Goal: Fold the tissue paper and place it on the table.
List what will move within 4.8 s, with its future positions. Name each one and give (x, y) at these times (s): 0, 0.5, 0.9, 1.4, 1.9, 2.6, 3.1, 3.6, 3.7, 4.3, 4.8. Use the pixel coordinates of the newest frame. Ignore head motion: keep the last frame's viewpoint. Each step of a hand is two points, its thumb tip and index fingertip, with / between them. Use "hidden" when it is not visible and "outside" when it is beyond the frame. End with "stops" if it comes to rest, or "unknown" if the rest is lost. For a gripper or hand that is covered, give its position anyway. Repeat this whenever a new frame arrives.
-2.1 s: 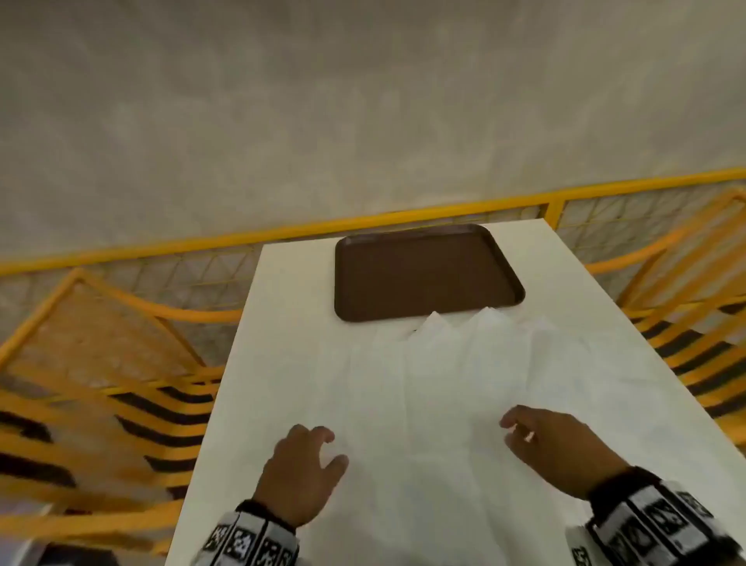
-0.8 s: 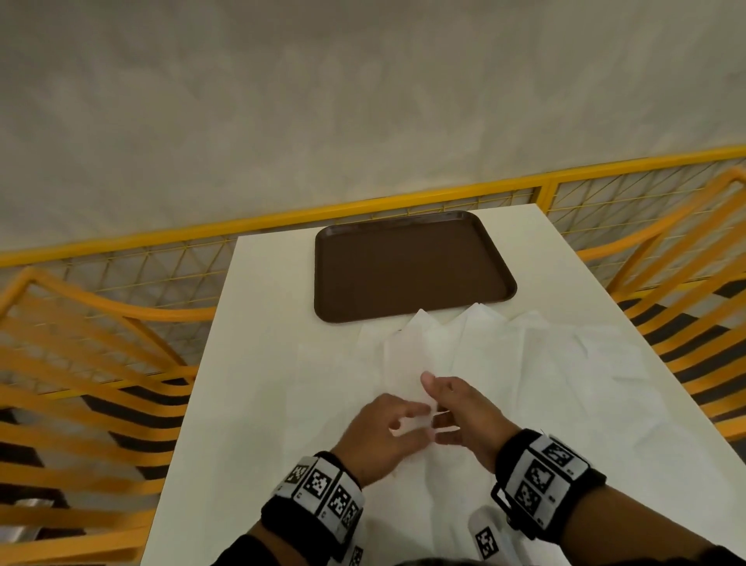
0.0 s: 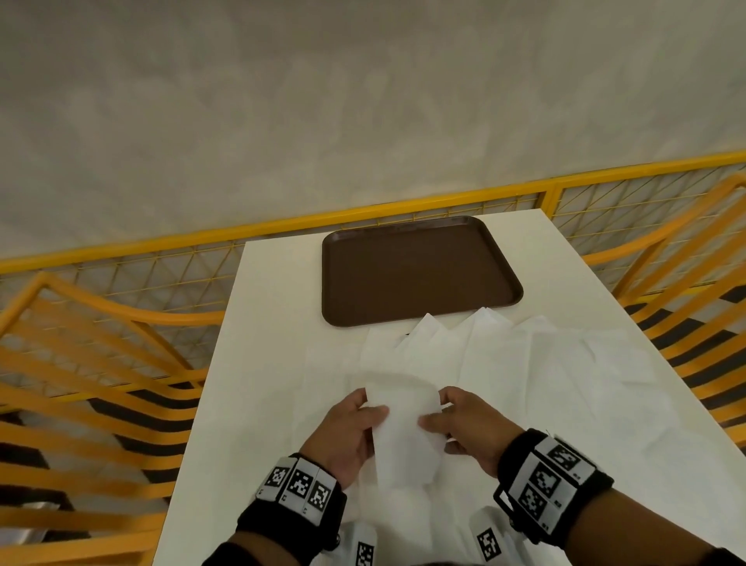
white tissue paper: (403, 429) (325, 382) (251, 383) (247, 371) (242, 394) stops
white tissue paper: hidden hidden hidden hidden hidden (315, 419) (332, 430) (389, 442) (394, 447) (384, 443) (282, 382)
left hand: (387, 411)/(395, 393) (303, 389)/(298, 370) (231, 392)/(219, 381) (268, 401)/(257, 372) (350, 451)/(310, 421) (309, 428)/(300, 422) (308, 406)/(306, 405) (341, 400)/(345, 373) (330, 389)/(335, 375) (372, 423)/(386, 403) (250, 410)/(253, 415)
right hand: (417, 416)/(422, 408) (416, 401)/(418, 380) (447, 441)/(443, 438) (451, 544)/(425, 465) (457, 535)/(437, 461) (454, 514)/(425, 457) (414, 452)/(410, 430) (386, 388)/(396, 387) (381, 393)/(398, 391) (390, 399)/(415, 357) (421, 415)/(419, 394)

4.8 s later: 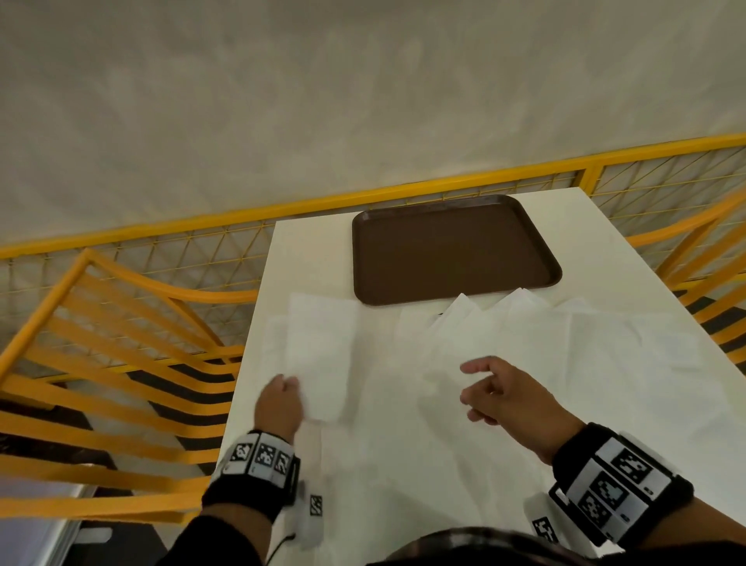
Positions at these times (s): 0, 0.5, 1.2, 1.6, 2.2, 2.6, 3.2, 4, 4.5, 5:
white tissue paper: (319, 357) (288, 349) (282, 349) (300, 356) stops
white tissue paper: hidden hidden hidden hidden (539, 367) (539, 367) (536, 365) (538, 333) (526, 370) (526, 334)
left hand: (289, 382)/(291, 387) (279, 382)/(270, 380) (295, 387)/(285, 358) (395, 425)/(377, 381) (467, 492)/(436, 445) (466, 505)/(433, 456) (486, 493)/(447, 449) (530, 423)/(494, 420) (512, 412)/(505, 425) (461, 300)/(489, 292)
right hand: (462, 391)/(460, 371) (474, 398)/(469, 389) (491, 439)/(477, 420) (543, 395)/(586, 367) (571, 346)/(584, 318) (565, 373)/(569, 320) (561, 360)/(564, 340) (565, 304)/(563, 277) (555, 348)/(571, 314) (612, 325)/(565, 293)

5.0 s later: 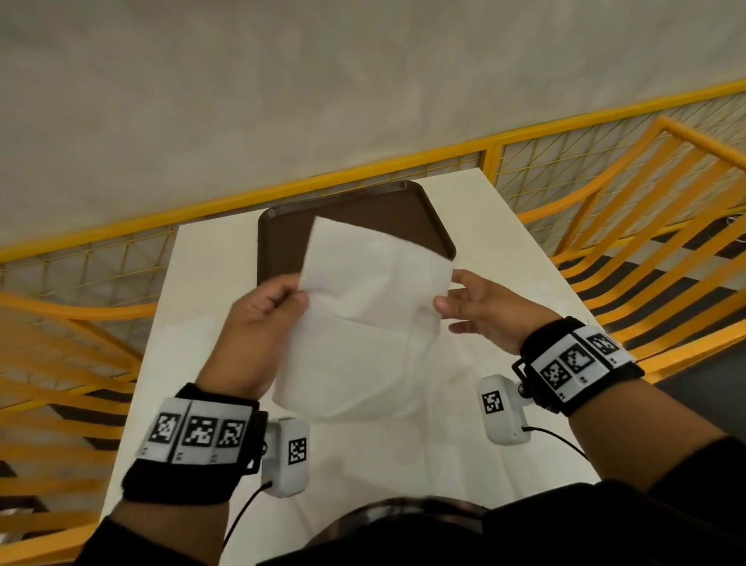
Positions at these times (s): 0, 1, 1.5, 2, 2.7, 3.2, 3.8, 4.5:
white tissue paper: (364, 321) (355, 396) (257, 368) (180, 366) (174, 376) stops
white tissue paper: hidden hidden hidden hidden (381, 364) (381, 364) (375, 332) (408, 347)
left hand: (308, 294)/(325, 285) (287, 384)/(302, 336) (230, 347)/(231, 349) (155, 361)/(150, 378) (276, 379)/(257, 366) (319, 420)/(308, 406) (338, 400)/(333, 382) (345, 399)/(348, 393)
right hand: (437, 303)/(429, 274) (390, 342)/(394, 352) (364, 369)/(348, 367) (419, 383)/(405, 378) (450, 330)/(434, 320) (398, 320)/(402, 293) (411, 274)/(416, 275) (432, 298)/(450, 296)

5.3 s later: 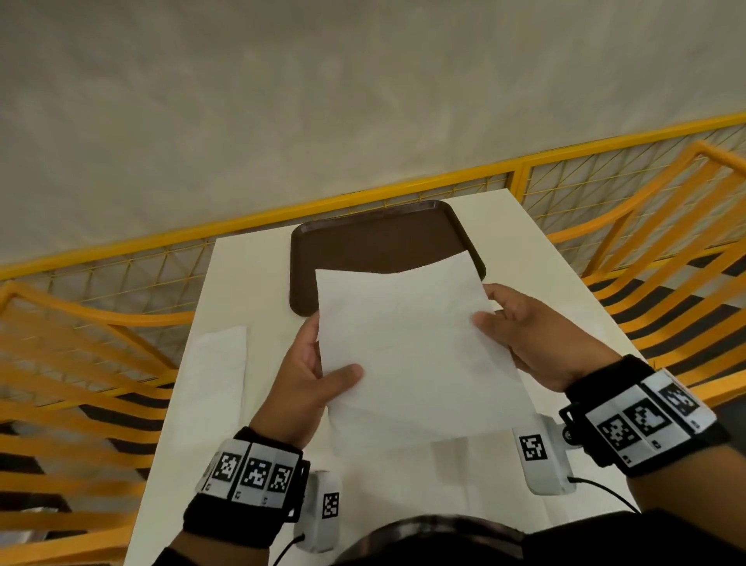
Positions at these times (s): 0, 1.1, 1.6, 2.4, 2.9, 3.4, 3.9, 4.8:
white tissue paper: (414, 356) (370, 392) (210, 372) (210, 360) stops
white tissue paper: hidden hidden hidden (419, 369) (427, 373) (432, 330) (413, 341) (385, 368)
left hand: (359, 369)/(342, 309) (387, 398)/(383, 390) (188, 374)/(189, 372) (286, 377)/(263, 370) (331, 406)/(316, 392) (342, 408)/(330, 386) (370, 347)/(357, 311) (297, 330)/(302, 283)
right hand: (472, 312)/(455, 297) (403, 371)/(393, 381) (445, 395)/(432, 393) (446, 342)/(477, 302) (468, 324)/(471, 320) (463, 283)/(449, 278) (476, 291)/(472, 256) (467, 325)/(460, 264)

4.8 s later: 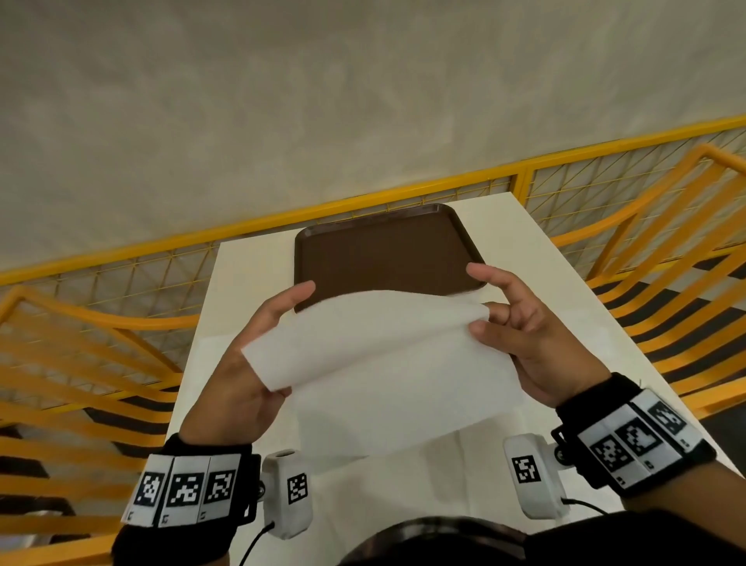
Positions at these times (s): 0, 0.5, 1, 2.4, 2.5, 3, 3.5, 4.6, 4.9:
white tissue paper: (390, 373) (385, 385) (346, 390) (278, 392) (237, 384) (220, 381) stops
left hand: (303, 336)/(308, 289) (342, 373)/(368, 312) (324, 365)/(320, 305) (251, 371)/(249, 384) (215, 372)/(213, 389) (202, 372)/(190, 393) (274, 372)/(258, 385) (387, 502)/(373, 460) (379, 500)/(366, 461)
right hand: (473, 330)/(466, 269) (455, 313)/(442, 292) (394, 381)/(394, 312) (384, 369)/(382, 368) (400, 370)/(399, 372) (440, 387)/(432, 378) (440, 397)/(432, 385) (463, 376)/(465, 320) (462, 345)/(467, 332)

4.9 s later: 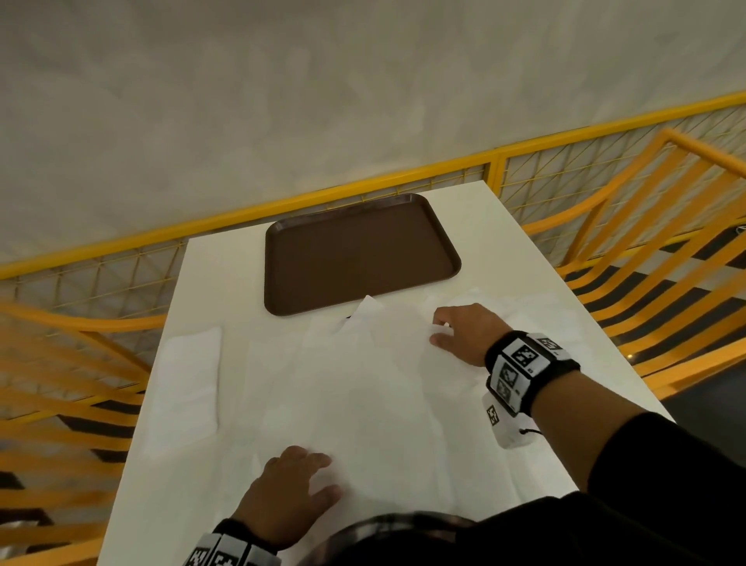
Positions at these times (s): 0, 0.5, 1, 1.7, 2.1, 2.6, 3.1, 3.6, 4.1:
white tissue paper: (408, 368) (390, 341) (317, 332) (330, 349) (343, 340) (333, 383) (249, 393) (178, 379) (173, 369)
left hand: (345, 493)/(337, 454) (353, 365)/(364, 336) (313, 338)/(336, 302) (283, 306)/(298, 283) (261, 363)/(275, 316) (260, 363)/(274, 336) (233, 358)/(235, 376) (158, 374)/(153, 384) (234, 381)/(212, 378)
right hand: (430, 335)/(436, 322) (416, 345)/(438, 340) (413, 321)/(393, 244) (399, 344)/(367, 331) (423, 302)/(402, 279) (395, 328)/(393, 332) (372, 363)/(357, 361) (417, 385)/(400, 378) (411, 352)/(415, 323)

